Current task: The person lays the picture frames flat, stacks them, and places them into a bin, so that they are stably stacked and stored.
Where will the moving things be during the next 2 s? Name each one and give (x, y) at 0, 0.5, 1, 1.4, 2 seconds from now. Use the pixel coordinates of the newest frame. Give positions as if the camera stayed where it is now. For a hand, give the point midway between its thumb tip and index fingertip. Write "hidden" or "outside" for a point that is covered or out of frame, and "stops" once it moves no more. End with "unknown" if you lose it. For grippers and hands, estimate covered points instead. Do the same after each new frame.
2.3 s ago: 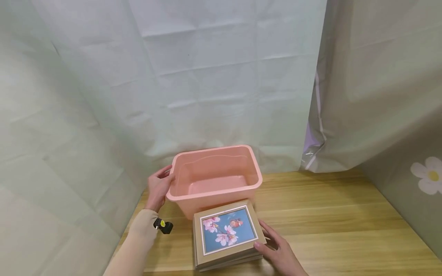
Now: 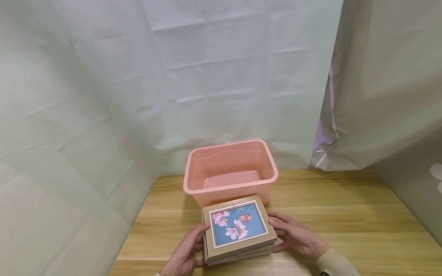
gold picture frame with blue blossom print: (239, 224) (240, 222) (240, 226) (244, 235) hidden
stack of grey and white picture frames: (240, 258) (243, 258) (242, 262) (250, 272) hidden
right hand: (262, 217) (261, 212) (261, 216) (268, 223) unknown

